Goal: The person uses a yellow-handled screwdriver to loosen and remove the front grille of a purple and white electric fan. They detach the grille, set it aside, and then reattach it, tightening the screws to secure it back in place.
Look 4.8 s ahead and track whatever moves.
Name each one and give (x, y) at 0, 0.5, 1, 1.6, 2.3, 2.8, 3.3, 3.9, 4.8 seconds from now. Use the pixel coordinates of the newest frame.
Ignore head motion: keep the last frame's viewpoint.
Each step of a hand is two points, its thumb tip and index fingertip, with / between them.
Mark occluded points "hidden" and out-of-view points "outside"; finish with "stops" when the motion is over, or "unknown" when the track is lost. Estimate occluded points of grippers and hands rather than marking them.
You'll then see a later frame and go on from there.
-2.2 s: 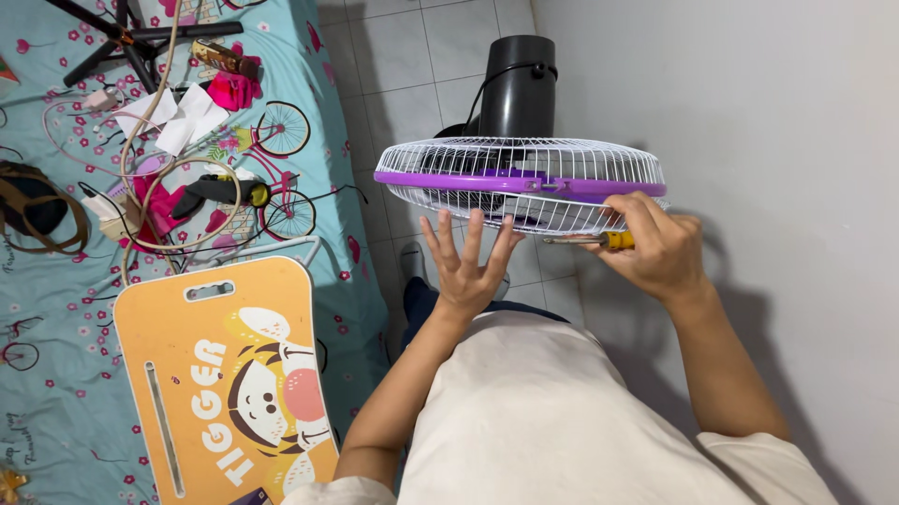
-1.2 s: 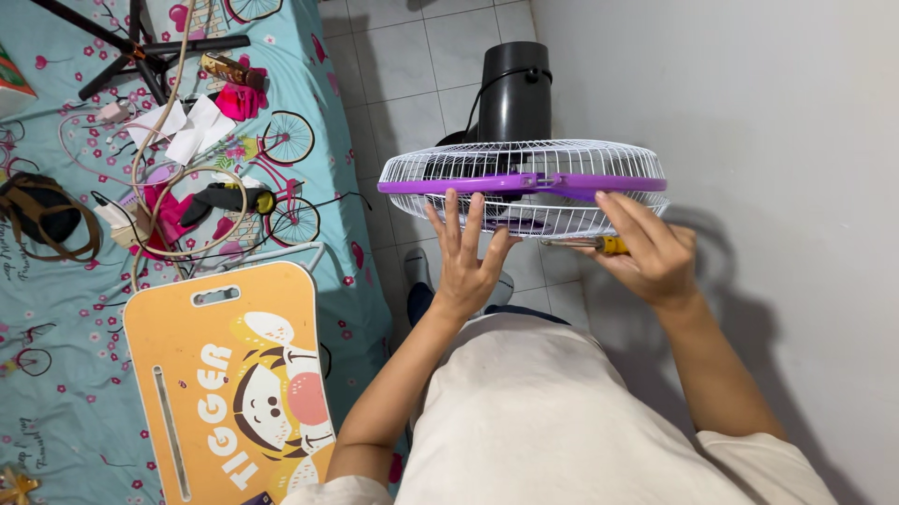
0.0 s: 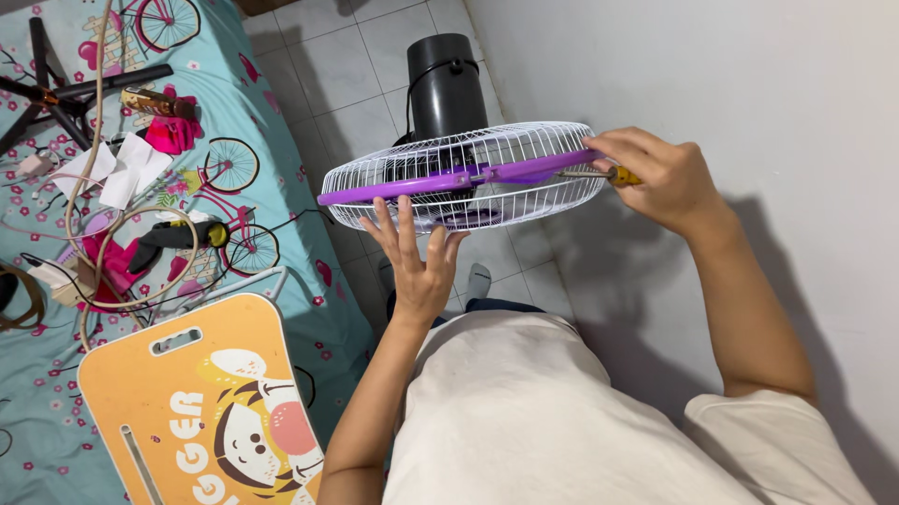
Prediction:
yellow-handled screwdriver: (610, 175) (619, 174) (624, 179) (615, 189) (521, 212) (520, 210) (632, 159) hidden hidden
white wire fan grille with purple rim: (461, 189) (458, 193) (455, 193) (455, 192) (420, 205) (425, 206) (448, 194) (453, 202) (463, 212)
left hand: (466, 231)/(443, 228) (461, 231)/(434, 229) (457, 228)/(426, 224) (456, 227)/(430, 222) (443, 230)/(424, 222) (447, 231)/(426, 219) (447, 226)/(422, 217) (450, 226)/(420, 220) (451, 226)/(426, 223)
right hand: (594, 165)/(592, 145) (606, 174)/(589, 148) (597, 179)/(588, 157) (593, 178)/(584, 144) (489, 196)/(480, 177) (490, 197)/(481, 177) (592, 135)/(591, 124) (558, 173)/(554, 175) (529, 158)/(525, 158)

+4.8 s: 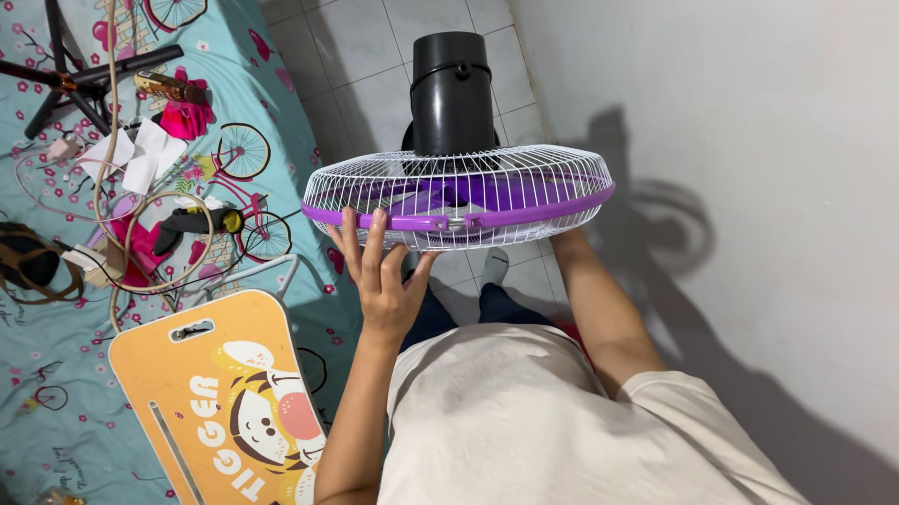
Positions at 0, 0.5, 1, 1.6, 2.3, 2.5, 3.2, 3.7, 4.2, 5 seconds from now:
yellow-handled screwdriver: hidden hidden hidden (646, 181) (638, 178) (631, 175) (633, 171) (625, 182) (618, 178) (658, 199)
white wire fan grille with purple rim: (461, 222) (464, 220) (459, 213) (463, 202) (450, 204) (448, 203) (447, 201) (447, 202) (447, 200) (441, 220)
right hand: (539, 157)/(536, 156) (537, 152)/(534, 150) (552, 167)/(546, 163) (612, 183)/(624, 161) (606, 184)/(615, 165) (598, 186)/(607, 168) (598, 183)/(602, 165) (594, 190)/(601, 162) (593, 182)/(600, 164) (634, 205)/(649, 187)

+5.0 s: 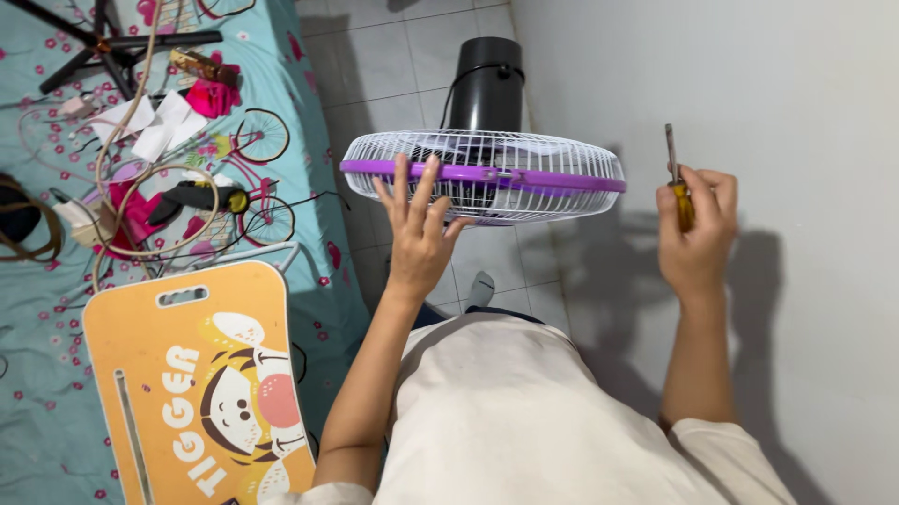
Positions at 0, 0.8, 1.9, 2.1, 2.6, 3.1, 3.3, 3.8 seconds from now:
yellow-handled screwdriver: (678, 185) (582, 197) (585, 197) (585, 198) (585, 196) (584, 194) stops
right hand: (656, 190)/(671, 175) (583, 204)/(594, 185) (583, 205)/(592, 181) (584, 207)/(591, 180) (581, 203)/(595, 183) (578, 205)/(595, 181) stops

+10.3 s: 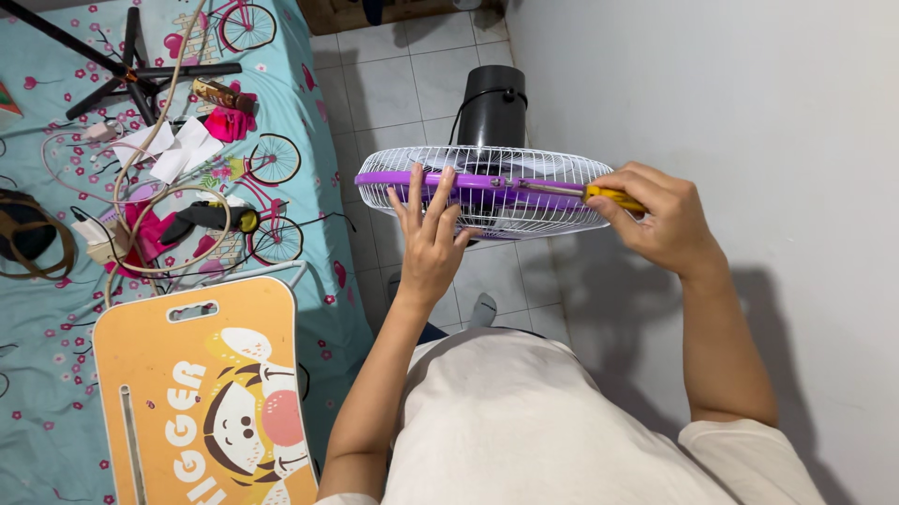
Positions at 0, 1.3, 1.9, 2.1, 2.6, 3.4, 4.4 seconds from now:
right hand: (586, 202)/(594, 184) (581, 206)/(588, 185) (584, 209)/(602, 184) (584, 205)/(595, 187) (588, 206)/(597, 183) (593, 208)/(600, 188) (609, 202)/(611, 194)

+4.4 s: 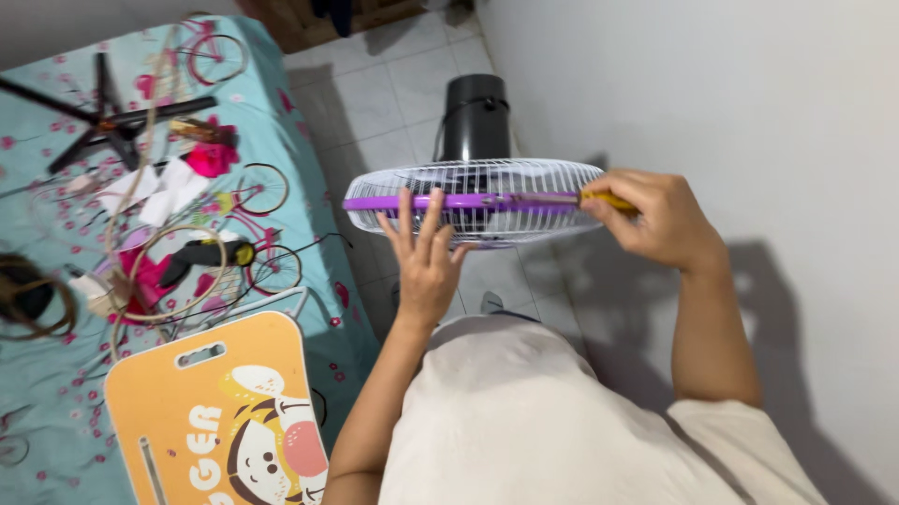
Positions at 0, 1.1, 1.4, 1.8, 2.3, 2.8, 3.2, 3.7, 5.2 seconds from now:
yellow-handled screwdriver: (582, 198) (611, 188) (616, 185) (608, 174) hidden hidden hidden hidden (499, 258)
white wire fan grille with purple rim: (475, 209) (472, 204) (474, 204) (477, 214) (470, 226) (477, 223) (480, 224) (478, 229) (469, 211)
right hand: (593, 199)/(594, 191) (594, 195)/(595, 192) (596, 198)/(599, 193) (586, 190)/(576, 187) (547, 183)/(543, 180) (524, 187)/(520, 185) (522, 186)/(519, 186) (525, 185)/(521, 186) (487, 241)/(502, 217)

